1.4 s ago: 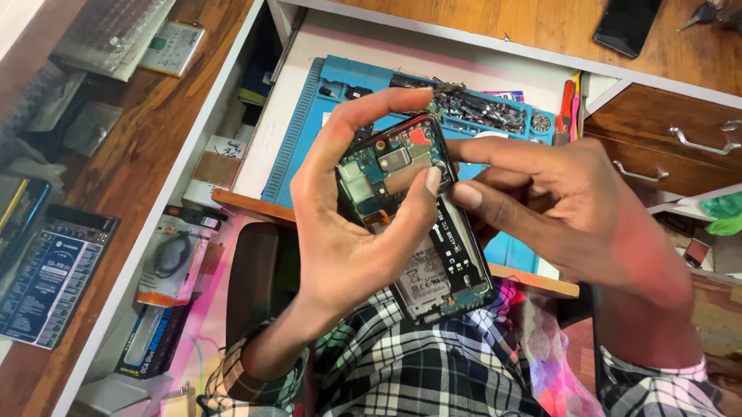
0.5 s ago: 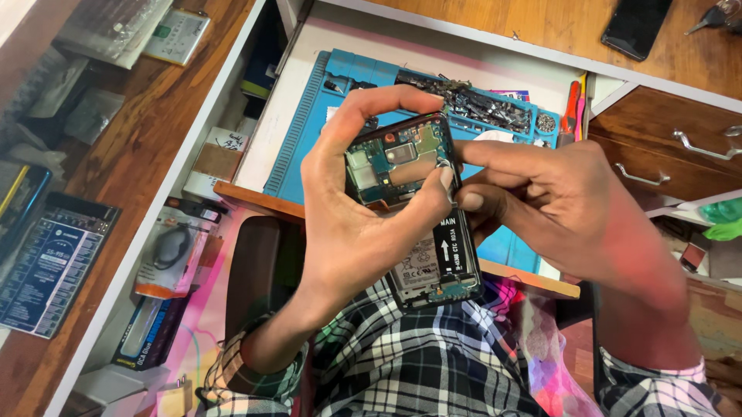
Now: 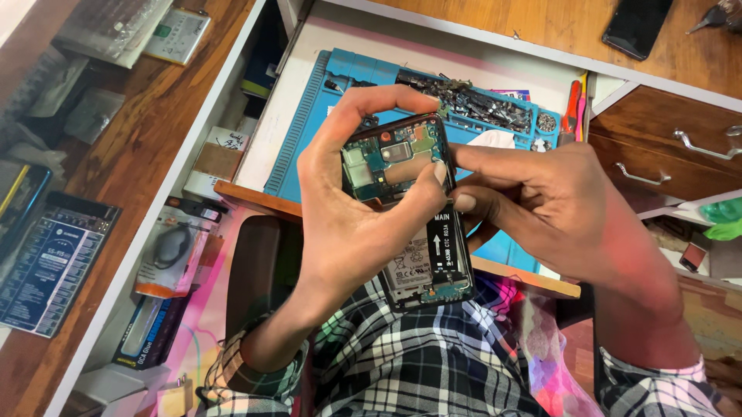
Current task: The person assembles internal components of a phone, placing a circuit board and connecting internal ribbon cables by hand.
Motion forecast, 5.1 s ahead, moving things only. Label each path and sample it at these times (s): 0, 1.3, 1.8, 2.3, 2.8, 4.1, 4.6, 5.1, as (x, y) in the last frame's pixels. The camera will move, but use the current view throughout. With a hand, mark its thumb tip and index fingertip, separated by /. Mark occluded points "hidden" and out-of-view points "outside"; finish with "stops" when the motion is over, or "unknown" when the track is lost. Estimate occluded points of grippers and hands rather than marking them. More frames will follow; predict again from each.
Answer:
opened Samsung phone: (409, 212) (410, 207) (411, 206) (412, 201) (435, 208) (511, 98) (570, 113) (542, 109)
tiny orange flex connector: hidden hidden hidden hidden hidden (514, 248) (548, 238) (526, 219)
left hand: (434, 167)/(421, 117) (435, 172)/(422, 109) (438, 173)/(426, 106) (427, 158)/(406, 96) (422, 151)/(406, 68) (533, 316)/(413, 65) (577, 308)/outside (536, 335)/outside
right hand: (468, 195)/(451, 158) (477, 188)/(445, 154) (480, 192)/(449, 161) (481, 229)/(460, 139) (512, 243)/(482, 129) (599, 174)/(597, 36) (614, 203)/(627, 13) (573, 218)/(544, 101)

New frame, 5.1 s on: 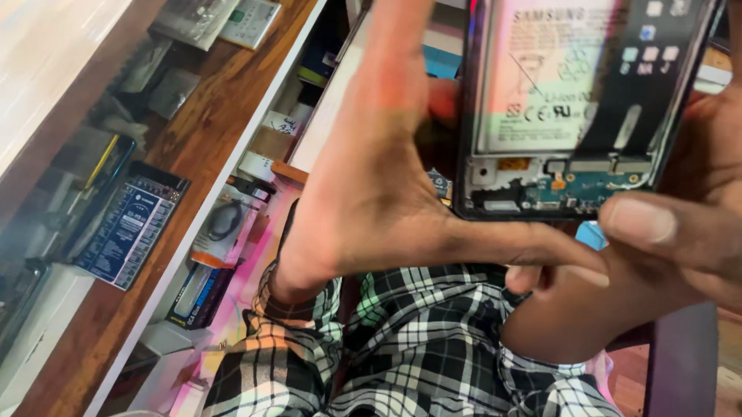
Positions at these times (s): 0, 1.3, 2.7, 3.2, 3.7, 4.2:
opened Samsung phone: (580, 75) (578, 91) (635, 64) (612, 64) (608, 62) (621, 66)
tiny orange flex connector: (558, 178) (564, 176) (593, 110) (538, 113) (552, 113) (565, 112)
left hand: (556, 266)/outside (490, 219)/(473, 0) (508, 100)/(500, 65) (489, 88)/(465, 94) (481, 90)/(449, 77) (476, 104)/(465, 80)
right hand: (606, 186)/(587, 82) (609, 169)/(573, 80) (638, 132)/(583, 137) (568, 130)/(558, 92) (558, 115)/(555, 81) (597, 125)/(612, 89)

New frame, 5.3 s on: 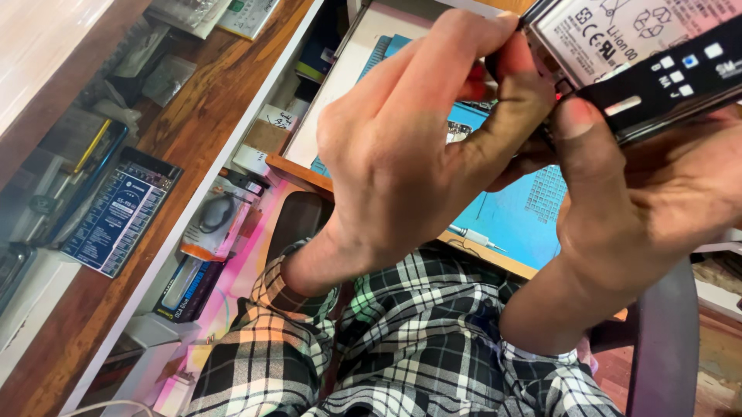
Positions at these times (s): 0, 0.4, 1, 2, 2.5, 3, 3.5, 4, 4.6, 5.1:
opened Samsung phone: (643, 52) (642, 54) (621, 40) (616, 50) (630, 64) (637, 68) (636, 73) (638, 74) (630, 67) (620, 58)
tiny orange flex connector: hidden hidden hidden (560, 91) (599, 119) (595, 131) (605, 137) (589, 131) (573, 133) hidden
left hand: (530, 66)/(494, 49) (530, 68)/(500, 62) (511, 55)/(488, 58) (411, 18)/(414, 27) (321, 137)/(325, 135) (264, 281)/(297, 257) (222, 167)/(301, 152) (296, 147)/(320, 201) (483, 119)/(531, 66) (471, 167)/(540, 107)
right hand: (576, 102)/(599, 90) (585, 111)/(589, 79) (554, 87)/(587, 55) (601, 99)/(566, 100) (661, 126)/(617, 109) (653, 134)/(590, 65) (675, 142)/(613, 105) (726, 131)/(616, 70) (725, 123)/(634, 60) (667, 108)/(675, 72)

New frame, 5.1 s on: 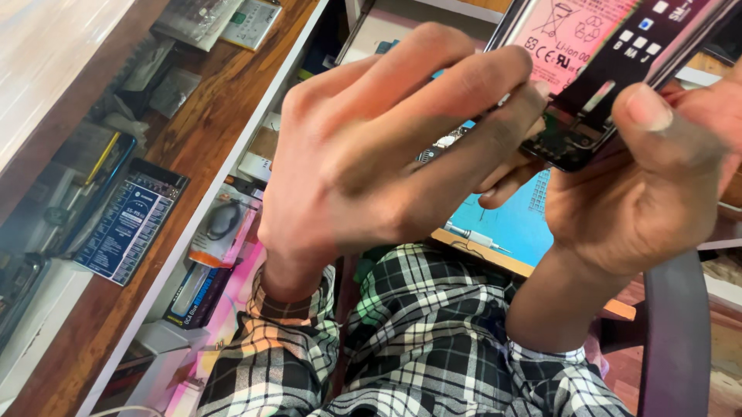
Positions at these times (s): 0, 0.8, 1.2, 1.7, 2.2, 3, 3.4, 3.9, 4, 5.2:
opened Samsung phone: (597, 52) (577, 52) (565, 51) (577, 59) (589, 59) (594, 70) (594, 68) (610, 71) (600, 70) (593, 60)
left hand: (450, 163)/(507, 101) (469, 143)/(496, 110) (473, 132)/(501, 109) (472, 161)/(515, 109) (463, 173)/(521, 107) (462, 173)/(519, 112) (490, 155)/(539, 117) (544, 117)/(536, 108) (532, 118)/(537, 107) (521, 127)/(532, 109)
right hand: (645, 98)/(652, 64) (636, 79)/(641, 66) (627, 61)/(658, 1) (644, 51)/outside (663, 63)/(670, 9) (728, 85)/outside (712, 78)/(596, 64) outside/(595, 71) outside/(598, 63) outside

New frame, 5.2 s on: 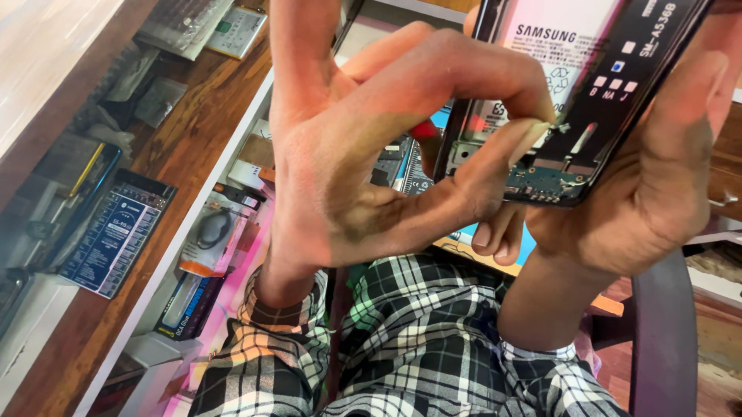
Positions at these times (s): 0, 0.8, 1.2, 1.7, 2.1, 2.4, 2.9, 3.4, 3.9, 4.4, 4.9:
opened Samsung phone: (574, 64) (563, 69) (556, 63) (576, 46) (574, 41) (559, 18) (553, 4) (547, 10) (550, 14) (557, 12) (568, 21)
tiny orange flex connector: (556, 127) (528, 121) (521, 116) (526, 113) hidden hidden hidden hidden hidden hidden hidden
left hand: (502, 133)/(511, 116) (526, 109)/(532, 75) (486, 120)/(485, 83) (480, 143)/(488, 98) (446, 164)/(482, 108) (452, 160)/(476, 119) (452, 137)/(474, 114) (468, 149)/(474, 116) (474, 148)/(475, 118) (456, 153)/(485, 115) (472, 154)/(494, 107)
right hand: (724, 98)/outside (635, 118)/outside (600, 120)/outside (625, 88)/outside (605, 76)/outside (588, 80)/outside (576, 81)/outside (577, 78)/outside (577, 83)/outside (583, 74)/outside (575, 88)/outside

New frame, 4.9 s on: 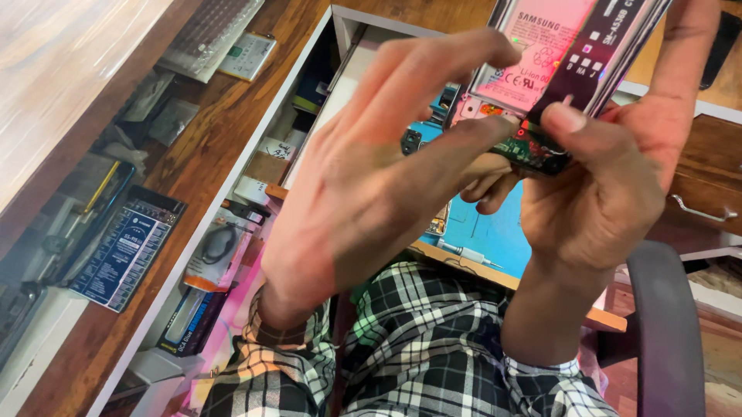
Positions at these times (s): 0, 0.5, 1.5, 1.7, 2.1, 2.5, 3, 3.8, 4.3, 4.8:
opened Samsung phone: (556, 52) (562, 57) (543, 60) (537, 60) (528, 71) (528, 75) (537, 74) (533, 81) (521, 84) (566, 110)
left hand: (469, 172)/(488, 131) (505, 184)/(495, 36) (503, 137)/outside (495, 135)/outside (500, 153)/outside (495, 174)/outside (483, 181)/outside (479, 189)/outside (471, 215)/outside (473, 241)/(497, 66)
right hand: (563, 113)/outside (543, 115)/(667, 7) (538, 126)/outside (530, 129)/outside (549, 160)/outside (558, 184)/outside (548, 178)/outside (537, 180)/outside (557, 158)/(636, 7) (615, 110)/(634, 40)

